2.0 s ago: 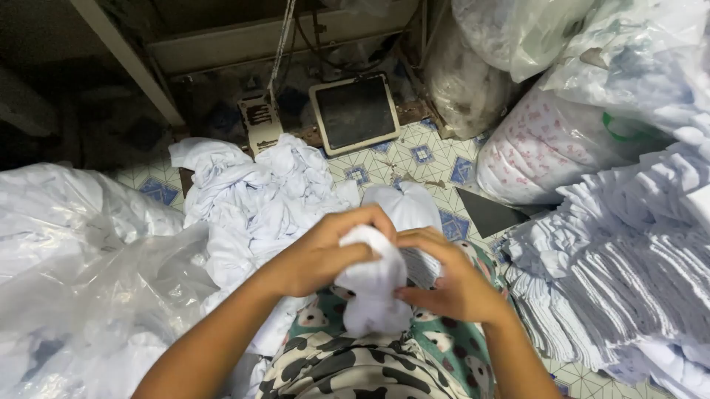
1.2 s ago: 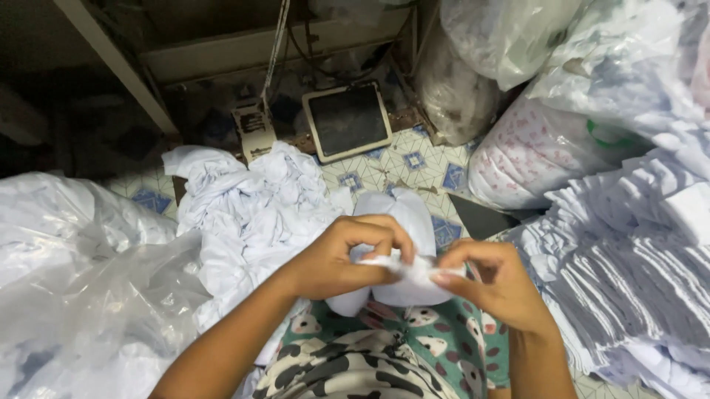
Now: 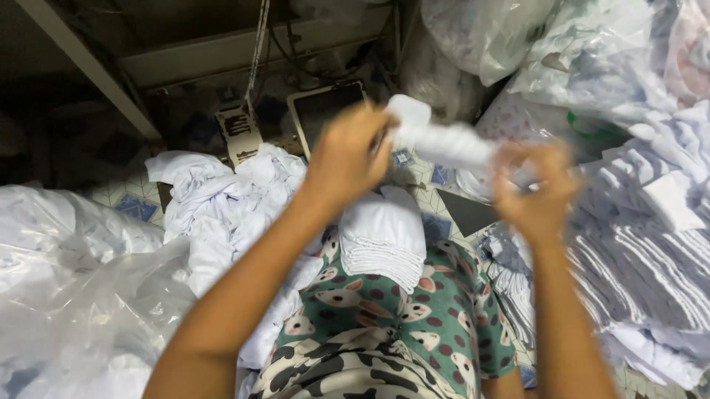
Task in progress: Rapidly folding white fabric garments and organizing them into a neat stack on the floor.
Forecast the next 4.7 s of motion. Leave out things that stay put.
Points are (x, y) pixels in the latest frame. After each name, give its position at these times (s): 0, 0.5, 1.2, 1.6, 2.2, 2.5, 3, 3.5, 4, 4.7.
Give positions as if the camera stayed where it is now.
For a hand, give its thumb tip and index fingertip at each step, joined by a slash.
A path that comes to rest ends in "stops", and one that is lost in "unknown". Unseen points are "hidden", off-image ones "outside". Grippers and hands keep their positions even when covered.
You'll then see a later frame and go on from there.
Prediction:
small white pants: (442, 142) (375, 216) (371, 199) (371, 199) (371, 199) (371, 199) (371, 199) (371, 199) hidden hidden
small white pants: hidden hidden (287, 236) (322, 306) (343, 260) (372, 274) (429, 244) (439, 134) (373, 212) (375, 204)
left hand: (383, 140)/(393, 121) (347, 251)/(349, 244) (268, 238)/(285, 238) (277, 288)/(308, 281) (367, 233)/(368, 200) (363, 253)/(370, 249) (328, 195)/(292, 199) (386, 120)/(389, 101) (341, 239)/(351, 231) (253, 276)/(247, 270)
right hand: (506, 168)/(511, 158) (422, 265)/(415, 254) (415, 239)/(419, 227) (404, 251)/(393, 237) (369, 288)/(370, 255) (393, 288)/(416, 283) (541, 263)/(554, 263) (497, 156)/(495, 154) (414, 255)/(412, 241) (324, 302)/(308, 266)

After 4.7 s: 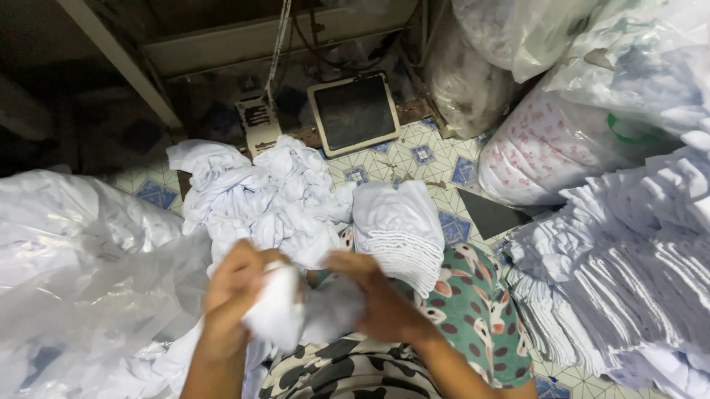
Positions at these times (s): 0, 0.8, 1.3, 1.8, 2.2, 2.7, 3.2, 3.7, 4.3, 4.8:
small white pants: (300, 308) (365, 326) (394, 329) hidden (469, 193) (399, 204) (391, 210) stops
small white pants: hidden hidden hidden hidden hidden hidden hidden hidden (272, 263) (417, 362)
left hand: (265, 286)/(259, 279) (341, 325)/(339, 315) (360, 309)/(354, 289) (366, 340)/(362, 318) (403, 90)/(404, 71) (364, 237)/(366, 231) (393, 230)/(401, 223) (267, 229)/(236, 215) (307, 211)/(298, 231) (348, 307)/(344, 292)
right hand: (337, 311)/(322, 272) outside/(438, 387) (419, 321)/(435, 303) (611, 359)/(600, 329) (588, 137)/(576, 111) (442, 251)/(435, 246) (402, 228)/(405, 230) (394, 250)/(405, 237) (341, 274)/(352, 193) (517, 349)/(533, 331)

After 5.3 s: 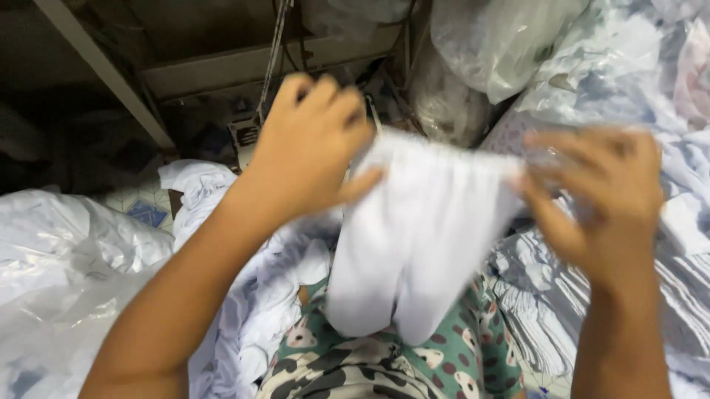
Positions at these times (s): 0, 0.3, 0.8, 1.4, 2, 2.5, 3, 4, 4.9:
small white pants: (419, 227) (445, 145) (377, 215) (382, 213) (382, 213) (382, 213) (382, 213) hidden hidden
small white pants: hidden hidden hidden (269, 298) (362, 308) (443, 290) (475, 284) (468, 190) (378, 208)
left hand: (380, 168)/(361, 133) (376, 133)/(386, 122) (348, 245)/(353, 240) (266, 255)/(276, 253) (359, 283)/(355, 233) (407, 317)/(406, 299) (403, 316)/(416, 293) (414, 110)/(411, 97) (318, 266)/(284, 242)
right hand: (519, 167)/(530, 177) (514, 147)/(507, 133) (415, 260)/(409, 250) (440, 269)/(433, 261) (385, 282)/(380, 273) (469, 290)/(471, 276) (510, 263)/(533, 256) (565, 157)/(580, 154) (442, 260)/(439, 249)

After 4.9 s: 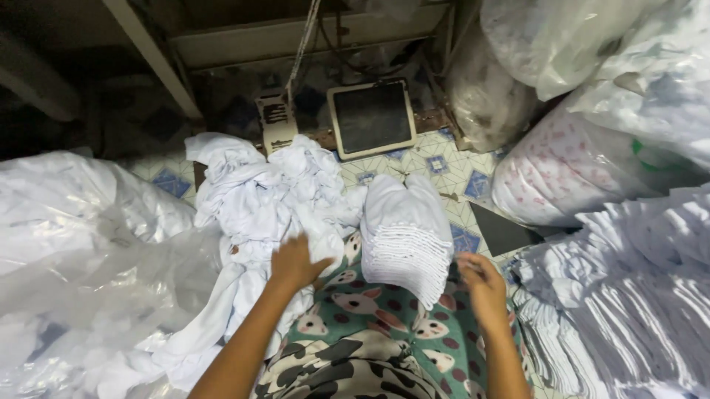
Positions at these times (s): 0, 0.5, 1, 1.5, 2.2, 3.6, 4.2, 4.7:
small white pants: hidden (349, 332) (391, 313) (393, 318) (456, 266) (406, 210) stops
left hand: (332, 261)/(300, 233) (304, 378)/(336, 345) (377, 292)/(387, 278) (395, 291)/(360, 282) (380, 223)/(372, 194) (421, 227)/(420, 219) (422, 246)/(418, 240) (420, 250)/(417, 248)
right hand: (464, 269)/(462, 257) (384, 292)/(363, 281) (410, 324)/(392, 281) (403, 318)/(414, 305) (619, 272)/(624, 260) (459, 306)/(454, 297) (433, 333)/(439, 314) (435, 326)/(428, 319)

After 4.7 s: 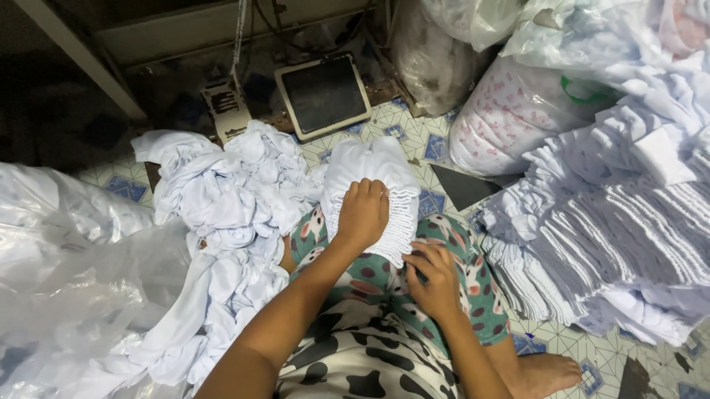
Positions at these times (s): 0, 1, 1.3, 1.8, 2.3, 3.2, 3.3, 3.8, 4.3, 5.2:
stack of white pants: (372, 202) (372, 202) (372, 202) (372, 202) (370, 186) (387, 147) (396, 135) (386, 174) (375, 219) outside
left hand: (384, 195)/(382, 194) (383, 191)/(382, 192) (383, 189)/(382, 191) (383, 188)/(381, 189) (380, 255)/(366, 177) (348, 173)/(361, 153) (381, 98)/(379, 94) (451, 98)/(469, 78) (316, 257)/(341, 249) (327, 212)/(323, 206)
right hand: (408, 262)/(401, 257) (410, 232)/(407, 234) (412, 231)/(412, 207) (411, 231)/(410, 201) (389, 240)/(378, 171) (417, 174)/(413, 150) (430, 131)/(431, 109) (558, 241)/(566, 231) (399, 293)/(387, 268) outside

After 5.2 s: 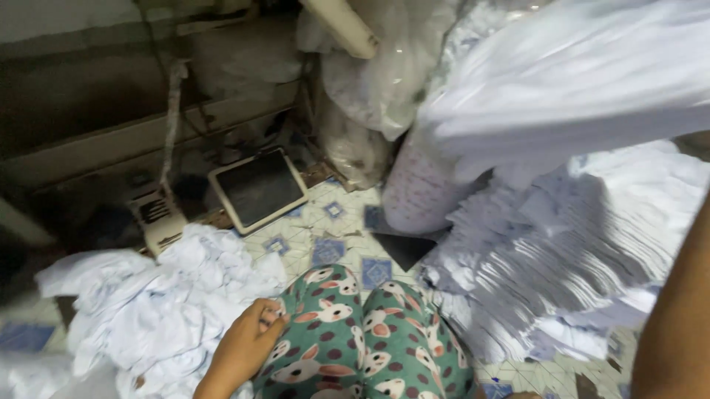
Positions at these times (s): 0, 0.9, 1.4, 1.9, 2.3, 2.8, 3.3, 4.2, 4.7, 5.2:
small white pants: hidden hidden (216, 312) (303, 353) (314, 381) (334, 337) (322, 353) (418, 326) (385, 320) (342, 228)
left hand: (283, 322)/(278, 315) (199, 330)/(171, 311) (199, 312)/(205, 293) (230, 350)/(241, 367) (302, 339)/(303, 319) (336, 317)/(347, 297) (364, 300)/(349, 309) (292, 264)/(276, 268) (315, 292)/(308, 273) (299, 244)/(301, 237)

